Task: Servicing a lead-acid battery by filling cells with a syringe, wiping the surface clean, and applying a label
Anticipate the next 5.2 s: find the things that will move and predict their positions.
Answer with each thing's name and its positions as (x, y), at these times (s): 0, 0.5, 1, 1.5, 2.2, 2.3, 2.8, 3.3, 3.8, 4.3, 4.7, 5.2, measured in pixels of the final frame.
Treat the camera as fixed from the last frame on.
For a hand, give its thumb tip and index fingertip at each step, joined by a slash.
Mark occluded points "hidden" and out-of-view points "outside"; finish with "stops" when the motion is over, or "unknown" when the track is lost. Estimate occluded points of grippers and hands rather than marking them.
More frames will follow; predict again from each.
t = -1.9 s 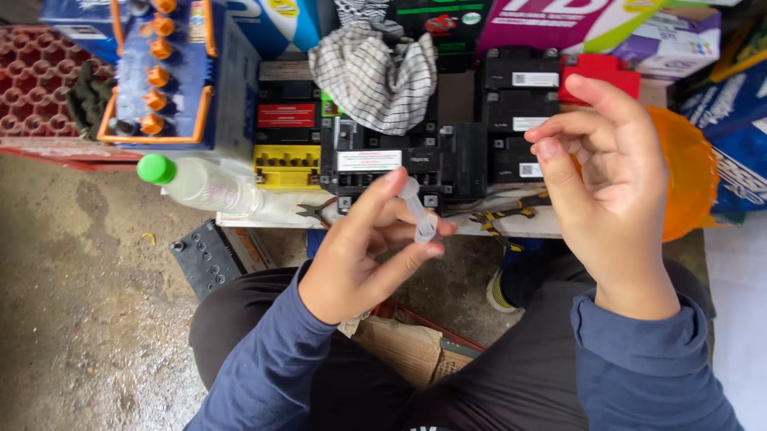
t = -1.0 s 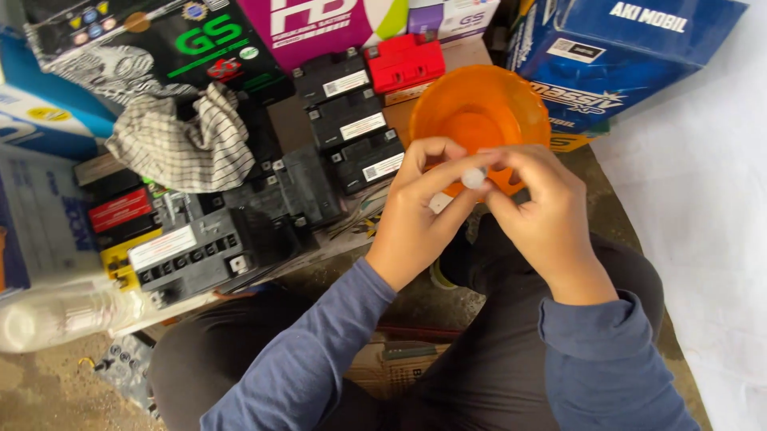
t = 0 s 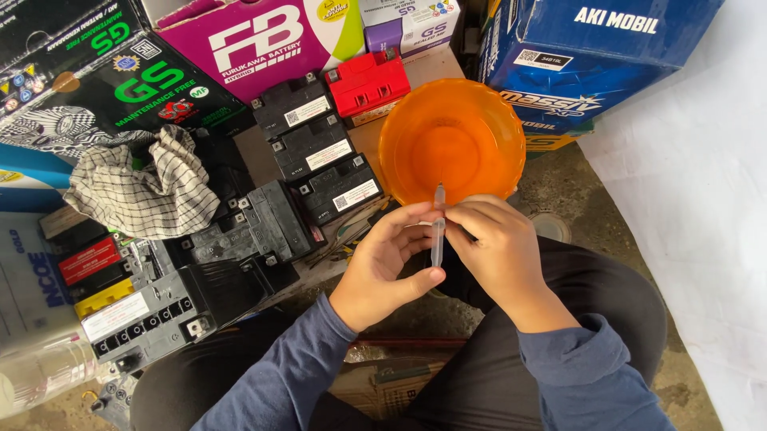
clear plastic syringe: (439, 218) (436, 218) (432, 218) (431, 215) (403, 231) (392, 237) (160, 306) (105, 317) (79, 340) (36, 353) (45, 364) (42, 365)
left hand: (444, 277)/(428, 202) (444, 265)/(412, 226) (443, 254)/(397, 233) (439, 243)/(393, 232) (377, 279)/(334, 222) (330, 294)/(282, 238) (5, 296)/(31, 277) (28, 291)/(78, 270) (30, 302)/(74, 283) (42, 304)/(66, 289) (64, 320)/(68, 299) (59, 354)/(54, 322)
right hand: (446, 214)/(442, 207) (441, 216)/(439, 209) (437, 219)/(437, 215) (438, 222)/(438, 218) (399, 247)/(403, 191) (392, 254)/(391, 195) (178, 312)/(147, 234) (124, 323)/(67, 268) (103, 344)/(26, 305) (60, 358)/outside (83, 369)/outside (68, 369)/outside

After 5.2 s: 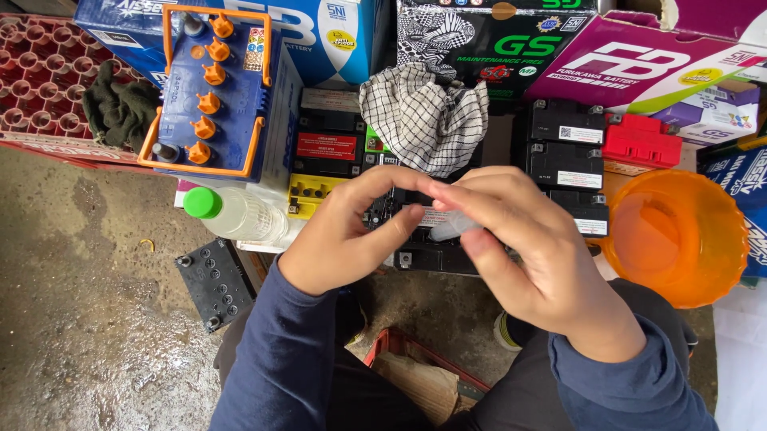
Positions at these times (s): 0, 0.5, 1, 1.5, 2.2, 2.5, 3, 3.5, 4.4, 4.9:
clear plastic syringe: (454, 225) (459, 219) (464, 216) (471, 217) (478, 217) (480, 218) (645, 245) outside outside (639, 218)
left hand: (415, 218)/(435, 192) (449, 244)/(460, 221) (451, 246)/(466, 215) (455, 247)/(461, 218) (458, 248)/(462, 220) (452, 249)/(463, 214) (398, 212)/(405, 155) (509, 233)/(529, 194) (467, 197)/(479, 158) (376, 154)/(377, 123)
right hand: (460, 240)/(437, 184) (458, 230)/(500, 147) (472, 225)/(532, 148) (492, 214)/(575, 142) (507, 211)/(614, 124) (466, 239)/(470, 187) (637, 251)/(654, 188) outside outside (553, 191)/(540, 162)

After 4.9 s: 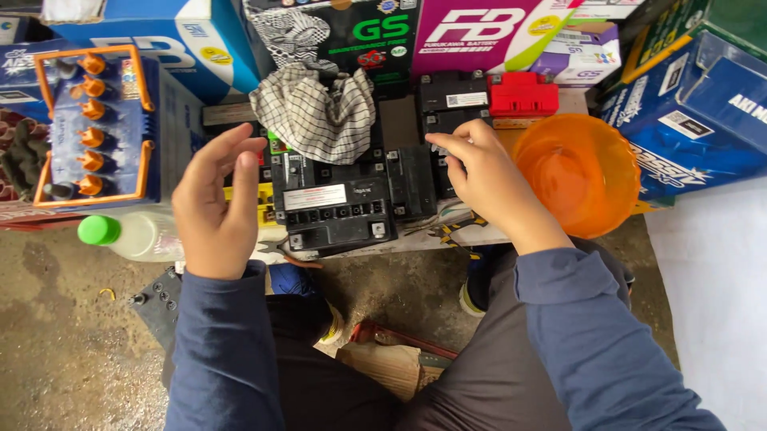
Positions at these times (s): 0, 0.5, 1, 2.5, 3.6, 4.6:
clear plastic syringe: (527, 171) (454, 155) (459, 148) (453, 153) stops
white checkered cloth: (315, 111) (315, 111) (315, 111) (319, 219) (314, 99) (441, 230)
left hand: (252, 159)/(245, 131) (276, 155)/(270, 128) (298, 164)/(298, 134) (322, 263)/(307, 195) (328, 269)/(307, 199) (376, 243)/(379, 242)
right hand: (452, 162)/(432, 138) (454, 165)/(445, 134) (450, 153)/(455, 123) (330, 236)/(305, 205) (333, 87)/(295, 36) (450, 213)/(447, 168)

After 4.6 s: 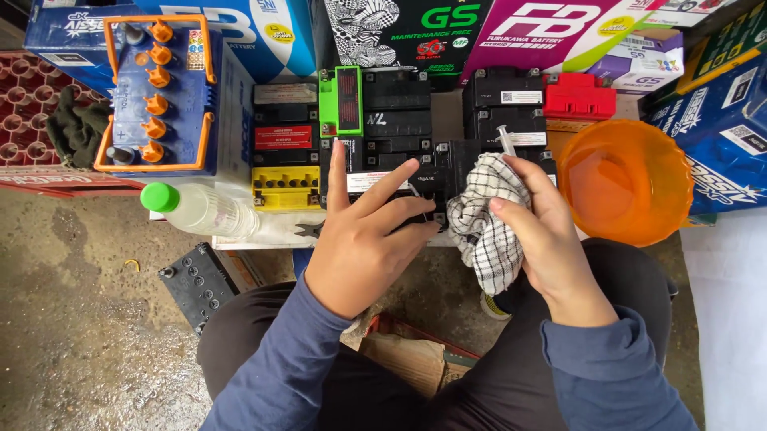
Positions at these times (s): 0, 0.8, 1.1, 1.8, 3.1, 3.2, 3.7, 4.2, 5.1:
white checkered cloth: (489, 221) (499, 217) (493, 220) (475, 197) (379, 201) (372, 196) (398, 248) (398, 289) (451, 331)
left hand: (426, 229)/(430, 228) (426, 234)/(435, 214) (427, 238)/(429, 234) (411, 311)/(450, 266) (374, 245)/(345, 169) (373, 244)/(343, 171) (353, 265)/(336, 182) (341, 287)/(346, 245) (407, 311)/(417, 255)
right hand: (499, 205)/(497, 159) (520, 187)/(515, 153) (510, 191)/(505, 158) (490, 181)/(497, 140) (387, 193)/(350, 172) (359, 183)/(329, 165) (442, 198)/(416, 143) (466, 274)/(450, 237) (486, 369)/(450, 235)

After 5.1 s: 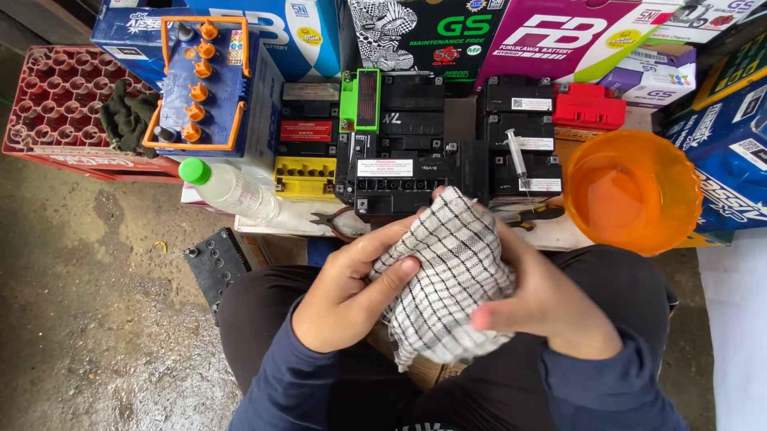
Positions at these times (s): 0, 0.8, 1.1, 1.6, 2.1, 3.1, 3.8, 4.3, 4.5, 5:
white checkered cloth: (446, 275) (402, 172) (462, 150) (462, 162) (434, 173) (485, 176) (488, 178) (447, 174) (471, 180) (453, 163)
left hand: (410, 269)/(423, 222) (390, 227)/(364, 153) (388, 227)/(369, 156) (389, 228)/(369, 157) (390, 228)/(369, 157) (391, 227)/(372, 158) stops
right hand: (476, 317)/(454, 210) (425, 190)/(366, 158) (489, 158)/(436, 129) (464, 174)/(420, 155) (421, 192)/(388, 177) (497, 206)/(446, 180) (498, 213)/(444, 184) (461, 193)/(407, 171) (484, 202)/(430, 177) (466, 171)/(412, 151)

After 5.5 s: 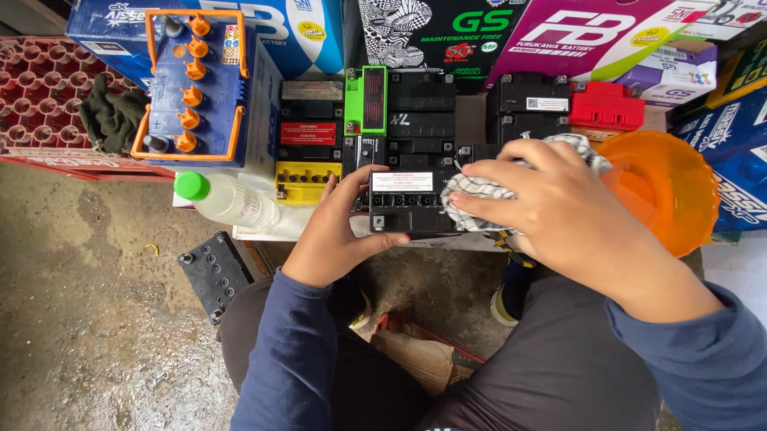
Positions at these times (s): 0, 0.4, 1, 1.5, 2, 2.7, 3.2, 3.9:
white checkered cloth: (497, 192) (563, 154) (457, 93) (447, 102) stops
black battery with open cells and white label: (419, 201) (420, 197) (420, 197) (420, 197) (420, 197) (434, 194) (444, 195) (442, 199)
small black cell caps: hidden hidden hidden hidden hidden hidden (328, 169) (345, 188)
left hand: (405, 247)/(385, 173) (397, 240)/(371, 157) (299, 167)/(297, 151) (333, 175)/(335, 151) (330, 162)/(335, 135) (332, 165)/(339, 141) (337, 180)/(341, 159) (359, 192)/(355, 187)
right hand: (508, 218)/(454, 201) (564, 167)/(573, 114) (482, 83)/(483, 50) (467, 103)/(486, 70) (483, 89)/(506, 61) (439, 234)/(425, 161) (449, 238)/(432, 161) (466, 242)/(494, 132)

